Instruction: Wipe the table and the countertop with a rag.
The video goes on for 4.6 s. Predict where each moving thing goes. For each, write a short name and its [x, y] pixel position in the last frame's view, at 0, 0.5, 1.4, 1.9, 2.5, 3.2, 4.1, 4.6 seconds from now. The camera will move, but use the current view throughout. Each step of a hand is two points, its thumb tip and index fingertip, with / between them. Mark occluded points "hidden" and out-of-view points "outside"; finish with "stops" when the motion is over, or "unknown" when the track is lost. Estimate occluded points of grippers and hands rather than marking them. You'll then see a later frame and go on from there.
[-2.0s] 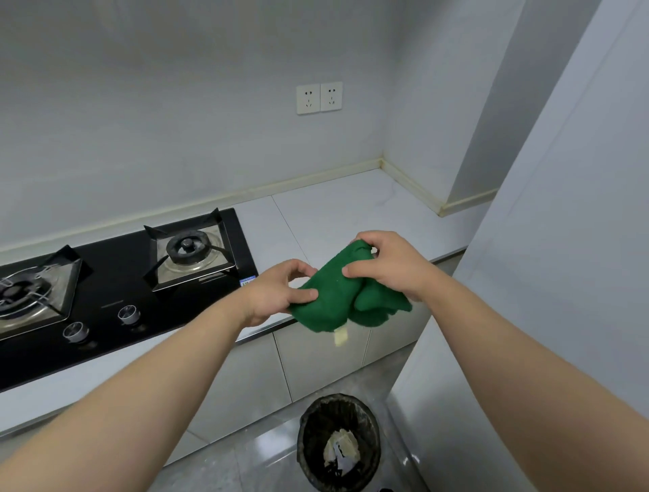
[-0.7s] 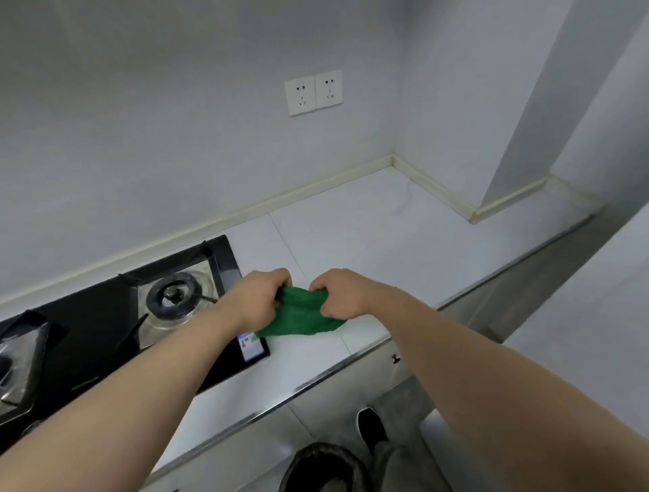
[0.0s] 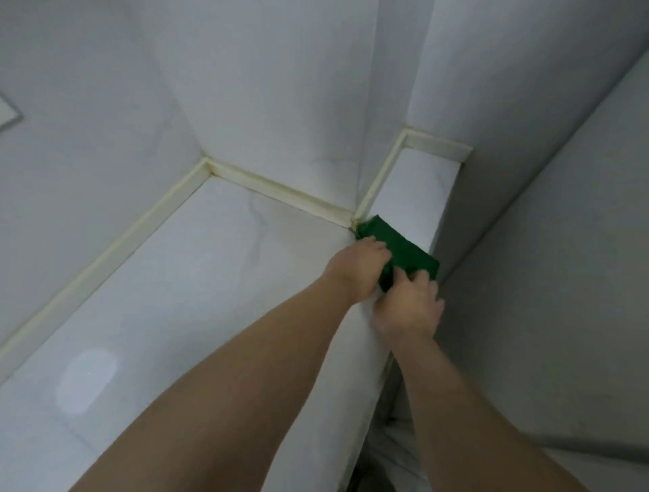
green rag: [399, 254] [412, 221] [318, 313] outside [220, 469] [357, 289] [217, 179] [253, 267]
left hand: [373, 266]/[387, 250] [396, 237]/[412, 211] [297, 338]/[309, 303] outside [197, 474]/[230, 448] [337, 303]/[351, 276] [214, 204]/[215, 187] [251, 297]/[247, 271]
right hand: [391, 295]/[397, 267] [384, 246]/[418, 221] [312, 345]/[316, 310] outside [242, 469]/[244, 450] [336, 315]/[353, 285] [229, 200]/[220, 183] [268, 289]/[251, 265]

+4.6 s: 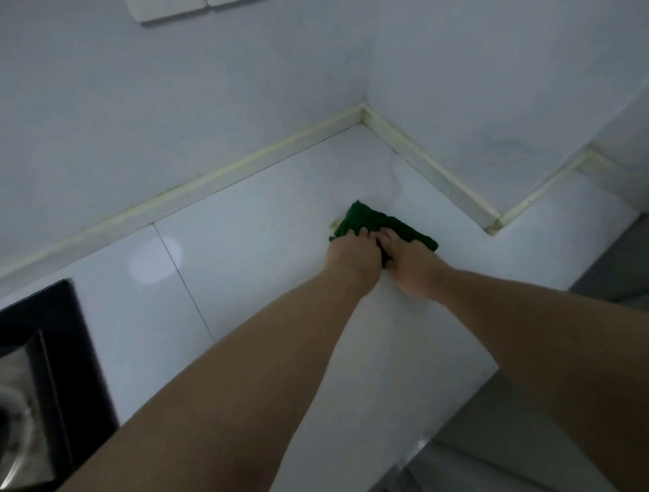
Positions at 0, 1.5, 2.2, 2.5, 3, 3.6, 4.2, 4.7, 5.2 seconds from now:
green rag: [379, 227] [358, 175] [266, 216] [268, 307] [269, 475] [286, 285] [158, 224] [118, 273] [187, 403]
left hand: [368, 254]/[370, 228] [338, 196]/[352, 170] [250, 243]/[245, 251] [248, 352]/[251, 356] outside/[256, 467] [258, 309]/[281, 274] [144, 255]/[148, 256] [124, 303]/[119, 307] [176, 452]/[168, 470]
right hand: [384, 254]/[375, 224] [353, 193]/[357, 175] [274, 235]/[259, 217] [287, 330]/[263, 308] outside/[265, 468] [249, 325]/[283, 279] [165, 260]/[150, 222] [141, 289]/[115, 297] [217, 411]/[181, 408]

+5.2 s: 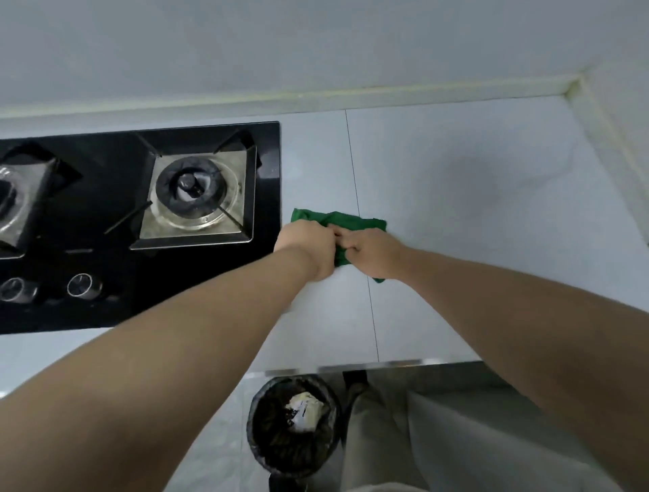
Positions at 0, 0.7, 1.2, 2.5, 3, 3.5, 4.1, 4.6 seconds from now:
green rag: [340, 228] [327, 349] [327, 346] [314, 447] outside outside outside outside
left hand: [321, 253]/[316, 257] [284, 360]/[293, 358] [293, 361]/[306, 354] [274, 460]/[303, 422] outside outside/[226, 446] outside outside
right hand: [353, 246]/[328, 234] [345, 363]/[322, 339] [344, 361]/[323, 339] [332, 481]/[316, 436] outside outside outside [322, 475]/[323, 472]

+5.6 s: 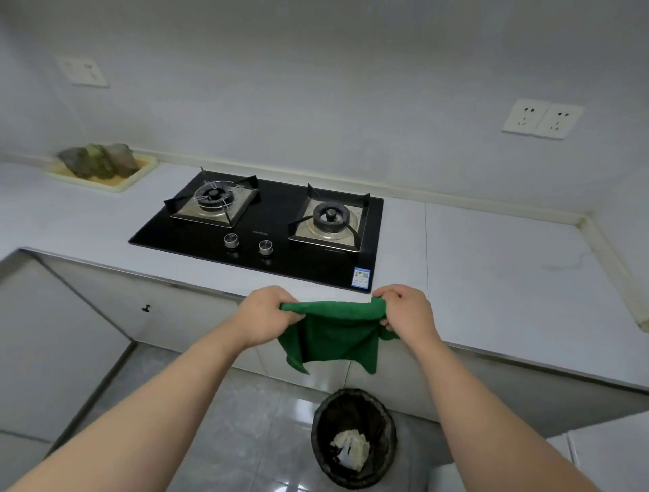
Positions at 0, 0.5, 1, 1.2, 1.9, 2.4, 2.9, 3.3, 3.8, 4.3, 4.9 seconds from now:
green rag: [333, 331] [249, 343] [141, 368] [106, 397] outside outside outside outside outside outside outside
left hand: [299, 313]/[299, 321] [186, 317]/[193, 313] [30, 364]/[59, 366] outside/[15, 406] outside outside outside outside outside outside outside
right hand: [389, 293]/[371, 292] [301, 305]/[303, 303] [184, 339]/[197, 331] [166, 351]/[168, 342] [44, 340]/[48, 337] outside outside outside outside outside outside

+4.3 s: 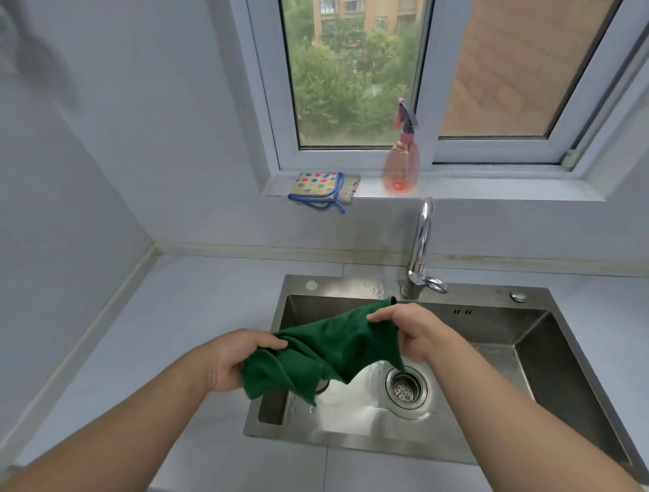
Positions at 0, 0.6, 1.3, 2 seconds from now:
green rag: [324, 350] [311, 313] [315, 270] [324, 158]
left hand: [283, 350]/[292, 353] [310, 302]/[316, 295] [302, 280]/[308, 274] [307, 148]/[290, 144]
right hand: [366, 325]/[364, 320] [340, 297]/[337, 311] [327, 247]/[330, 247] [348, 155]/[353, 166]

